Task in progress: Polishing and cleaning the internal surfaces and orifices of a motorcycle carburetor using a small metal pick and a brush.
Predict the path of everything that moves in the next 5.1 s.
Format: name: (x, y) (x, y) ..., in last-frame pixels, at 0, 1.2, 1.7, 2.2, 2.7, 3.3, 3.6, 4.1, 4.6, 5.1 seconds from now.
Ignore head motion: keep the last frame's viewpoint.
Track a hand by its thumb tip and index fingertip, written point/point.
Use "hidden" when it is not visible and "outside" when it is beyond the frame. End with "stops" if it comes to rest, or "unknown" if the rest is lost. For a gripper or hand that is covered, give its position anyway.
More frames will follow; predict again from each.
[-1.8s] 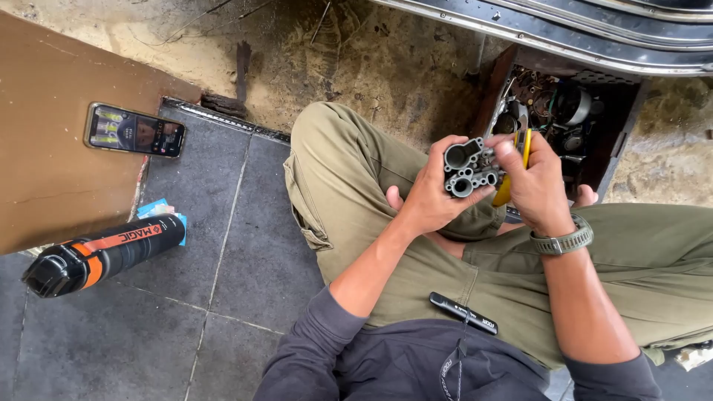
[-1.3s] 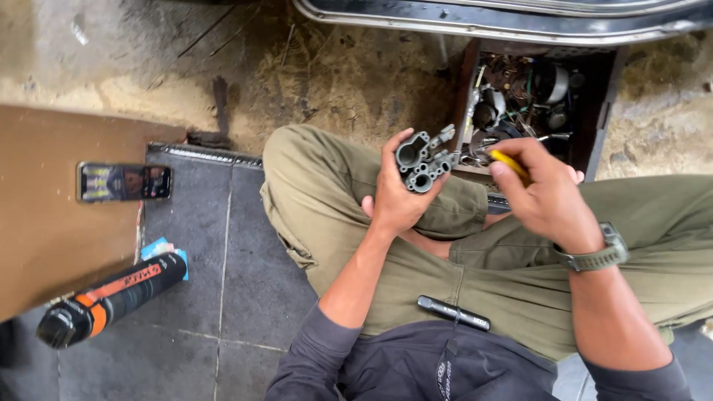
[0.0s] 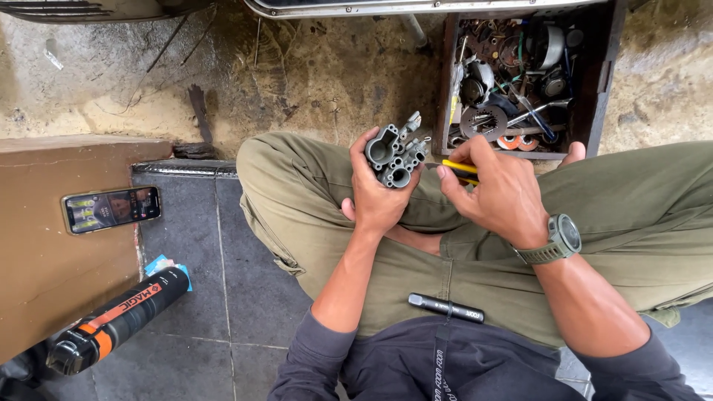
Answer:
grey metal carburetor body: (397, 154) (401, 156) (400, 156) (401, 156) (397, 155) (382, 148) stops
yellow utility knife: (457, 168) (451, 169) (451, 167) (453, 168) (473, 153) (497, 96) (501, 43) (491, 53) (487, 31) (465, 70)
left hand: (420, 169)/(375, 131) (423, 176)/(379, 131) (422, 176)/(380, 131) (422, 176)/(381, 131) (421, 171)/(376, 132) (406, 158)/(363, 133) stops
right hand: (444, 172)/(460, 160) (433, 173)/(450, 168) (433, 168)/(451, 164) (434, 171)/(453, 166) (452, 154)/(471, 141) (488, 100)/(503, 85) (493, 49)/(513, 31) (488, 59)/(505, 47) (481, 44)/(487, 34) (487, 34)/(473, 39)

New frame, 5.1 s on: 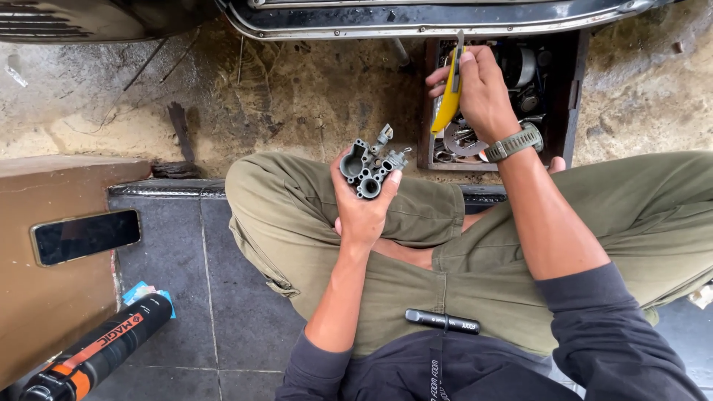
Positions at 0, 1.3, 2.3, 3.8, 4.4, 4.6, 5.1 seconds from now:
yellow utility knife: (450, 91) (424, 106) (503, 103) (450, 110) stops
small blue-handled brush: hidden hidden hidden hidden (471, 102) (447, 144) (435, 180)
right hand: (470, 54)/(457, 58) (450, 72)/(439, 79) (499, 97)/(504, 98) (511, 127)/(512, 128) (478, 116)/(483, 95) (458, 155)/(462, 136) (429, 184)/(437, 173)

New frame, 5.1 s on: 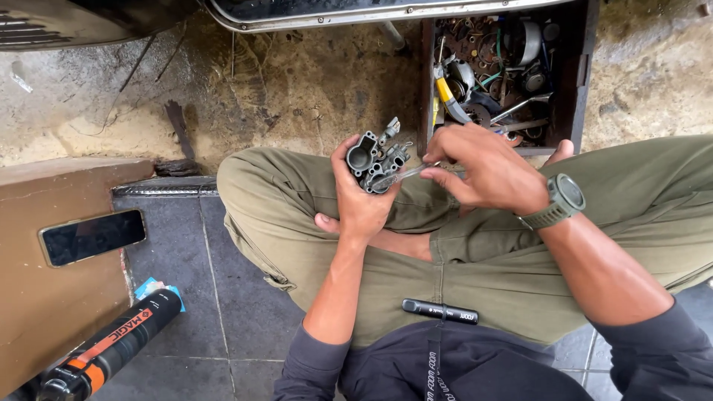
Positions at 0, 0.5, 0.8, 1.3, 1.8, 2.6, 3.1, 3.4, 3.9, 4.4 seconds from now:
grey metal carburetor body: (377, 159) (378, 162) (378, 160) (378, 163) (375, 165) (372, 169) (376, 170) (377, 172) (386, 173) (387, 173)
small blue-handled brush: (429, 168) (447, 134) (441, 145) (455, 133) (443, 152) (452, 146) (461, 138) (455, 141) (444, 151) (443, 150)
left hand: (403, 173)/(355, 139) (404, 175)/(358, 140) (403, 175)/(357, 138) (404, 176)/(359, 140) (407, 177)/(360, 138) (402, 183)/(355, 141) (406, 187)/(360, 144) (404, 187)/(360, 143) (416, 189)/(371, 145) (415, 188)/(371, 145)
right hand: (424, 173)/(431, 161) (452, 139)/(464, 128) (442, 148)/(451, 140) (462, 138)/(471, 126) (445, 152)/(453, 142) (457, 145)/(461, 133) (466, 137)/(473, 126) (459, 142)/(467, 130) (438, 157)/(448, 144) (431, 157)/(447, 146)

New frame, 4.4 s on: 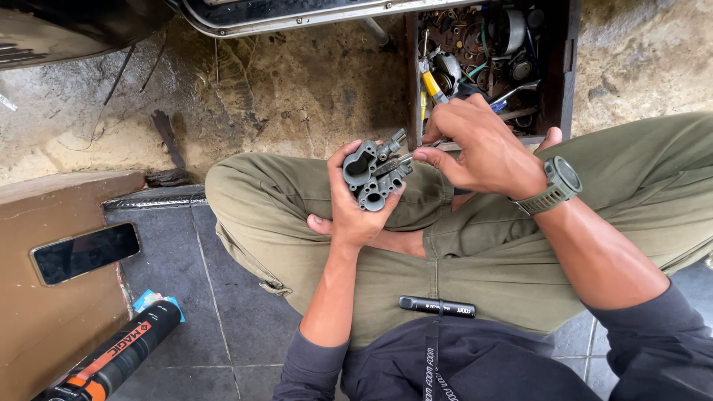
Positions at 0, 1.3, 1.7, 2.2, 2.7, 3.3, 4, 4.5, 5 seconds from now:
grey metal carburetor body: (374, 174) (382, 170) (384, 168) (387, 184) (385, 184) (387, 182) (385, 176) stops
small blue-handled brush: (429, 147) (457, 142) (464, 148) (455, 144) (442, 147) (442, 148) (439, 144) (441, 146) (481, 117)
left hand: (404, 187)/(357, 146) (400, 201)/(366, 145) (390, 191)/(375, 144) (353, 154)/(402, 157) (363, 156)/(400, 162) (362, 150)/(397, 159) (361, 148)/(396, 165) (362, 144)/(399, 161) (358, 151)/(395, 161)
right hand: (417, 155)/(433, 143) (447, 144)/(465, 140) (438, 154)/(463, 151) (434, 154)/(454, 147) (429, 156)/(443, 152) (428, 160)/(436, 156) (407, 163)/(438, 161) (412, 161)/(442, 156) (474, 111)/(487, 119)

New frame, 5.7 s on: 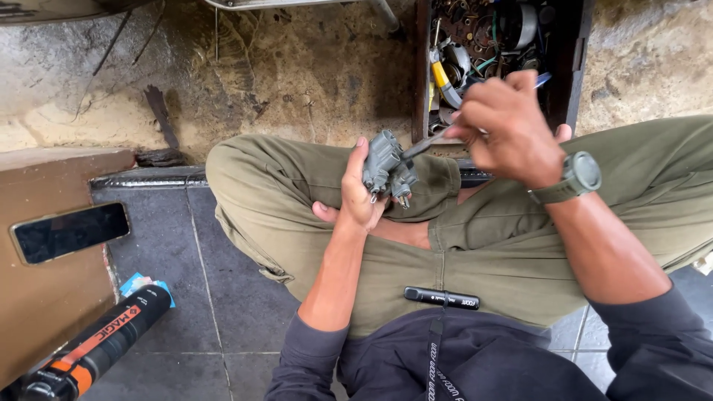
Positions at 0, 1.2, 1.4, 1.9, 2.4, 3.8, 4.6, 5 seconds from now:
small blue-handled brush: (457, 127) (445, 136) (444, 135) (476, 112) (440, 144) (454, 139) (435, 154) (415, 159)
left hand: (359, 134)/(398, 147) (363, 131)/(399, 154) (364, 134)/(401, 155) (361, 141)/(395, 145) (359, 140)/(393, 147) (362, 152)/(383, 145) (350, 151)/(369, 127) (343, 148)/(365, 116)
right hand: (440, 128)/(465, 128) (420, 141)/(451, 140) (420, 140)/(454, 140) (467, 101)/(488, 117) (428, 145)/(452, 151) (427, 153)/(448, 154) (419, 156)/(441, 150) (423, 162)/(432, 158)

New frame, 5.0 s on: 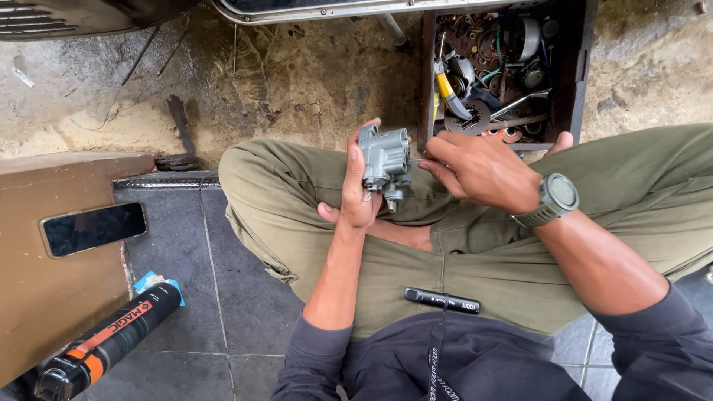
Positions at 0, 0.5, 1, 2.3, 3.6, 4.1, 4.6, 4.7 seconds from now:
grey metal carburetor body: (384, 162) (374, 156) (371, 156) (378, 160) (365, 160) (362, 161) stops
small blue-handled brush: (421, 162) (410, 167) (401, 175) (406, 175) (447, 148) (445, 155) (439, 149) (437, 148)
left hand: (351, 149)/(373, 119) (340, 154)/(367, 116) (320, 147)/(358, 109) (333, 140)/(381, 122) (311, 138)/(378, 116) stops
right hand: (429, 164)/(437, 161) (417, 171)/(433, 172) (409, 179)/(426, 180) (413, 176)/(425, 180) (459, 148)/(465, 161) (457, 162)/(453, 149) (448, 154)/(444, 141) (444, 156)/(440, 143)

